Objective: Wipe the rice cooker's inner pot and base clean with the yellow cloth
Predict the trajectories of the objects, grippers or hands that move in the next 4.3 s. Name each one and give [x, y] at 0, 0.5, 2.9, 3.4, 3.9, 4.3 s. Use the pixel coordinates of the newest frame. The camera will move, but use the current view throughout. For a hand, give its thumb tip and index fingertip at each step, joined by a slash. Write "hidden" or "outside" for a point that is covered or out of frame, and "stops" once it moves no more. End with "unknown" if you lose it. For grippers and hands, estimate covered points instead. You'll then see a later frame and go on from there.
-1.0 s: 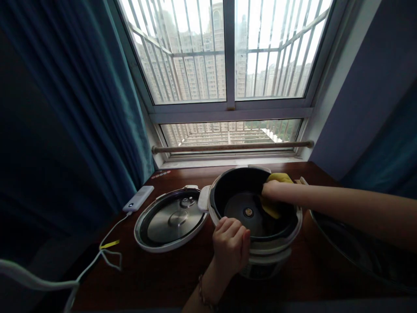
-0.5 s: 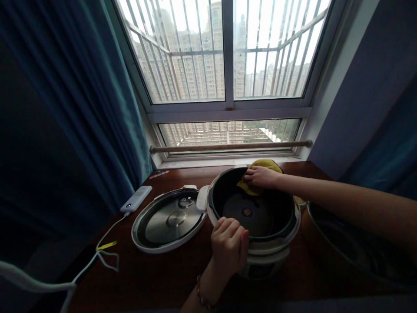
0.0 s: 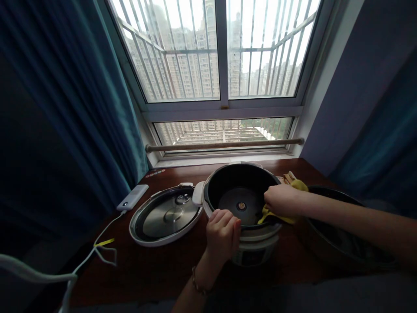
yellow cloth with dark backing: [285, 202] [221, 221] hidden [231, 228] [213, 183] [227, 173]
left hand: [236, 221]/[240, 228] [250, 236]/[251, 215] unknown
right hand: [267, 205]/[273, 206] [246, 219]/[235, 219] [275, 215]/[269, 213] stops

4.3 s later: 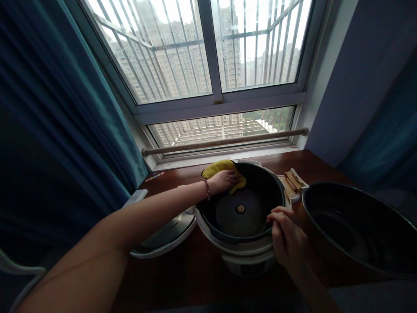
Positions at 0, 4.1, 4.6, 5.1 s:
yellow cloth with dark backing: [223, 174] [268, 216] [242, 208] [236, 157]
left hand: [233, 185]/[239, 187] [213, 205]/[218, 212] [213, 206]/[218, 212] [217, 210]/[216, 188]
right hand: [276, 224]/[268, 221] [268, 216]/[267, 217] [243, 190]/[238, 195] [240, 124]/[232, 126]

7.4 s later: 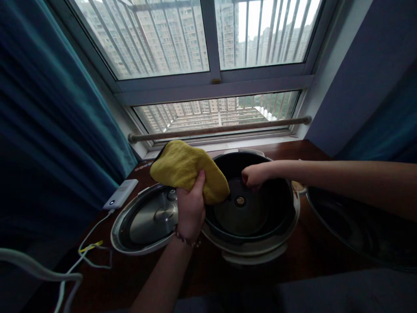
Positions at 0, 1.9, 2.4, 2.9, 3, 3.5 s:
yellow cloth with dark backing: [188, 170] hidden hidden [263, 212] [262, 219] [257, 215]
left hand: [205, 171]/[194, 162] [219, 172]/[221, 200] [204, 170]/[205, 195] [192, 170]/[194, 197] [197, 170]/[199, 195] [250, 208]/[246, 209]

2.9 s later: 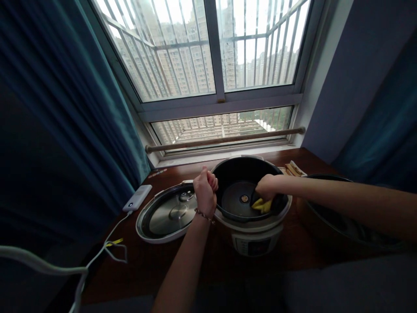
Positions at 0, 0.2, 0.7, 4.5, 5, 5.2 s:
yellow cloth with dark backing: [263, 203] [262, 203] [258, 199] hidden [233, 208] [228, 202]
left hand: [208, 165]/[209, 185] [211, 164]/[213, 184] [252, 194]/[249, 197] unknown
right hand: [255, 206]/[262, 202] [251, 201]/[266, 205] [270, 179]/[267, 184] [291, 276]/[282, 271] [289, 285]/[278, 275] [292, 288]/[280, 275]

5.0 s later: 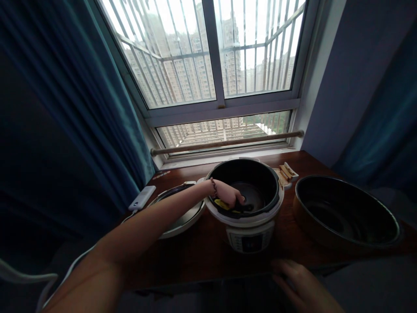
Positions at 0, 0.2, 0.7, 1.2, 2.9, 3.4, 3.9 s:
yellow cloth with dark backing: [228, 206] [224, 200] [222, 180] [241, 207] [228, 177] [245, 182] [265, 188]
left hand: [229, 206]/[240, 214] [226, 194]/[231, 198] [219, 182]/[219, 181] [235, 202]/[238, 207] [214, 215]/[220, 205] stops
right hand: [278, 278]/[269, 270] [281, 282]/[271, 270] [284, 283]/[273, 273] [293, 288]/[279, 271] [235, 184]/[235, 186] unknown

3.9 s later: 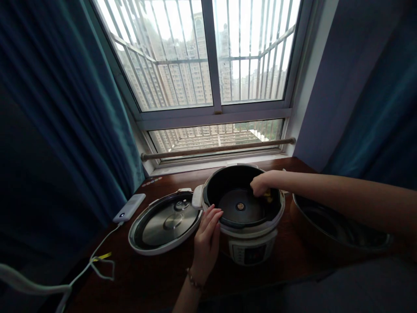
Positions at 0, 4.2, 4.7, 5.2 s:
yellow cloth with dark backing: [266, 195] [291, 232] stops
copper-colored inner pot with black lining: [338, 226] [351, 223] outside [268, 154]
left hand: [216, 226]/[223, 214] [314, 230]/[311, 211] [310, 203]/[337, 171] [163, 163]/[183, 142]
right hand: [252, 191]/[254, 192] [376, 213]/[378, 207] unknown

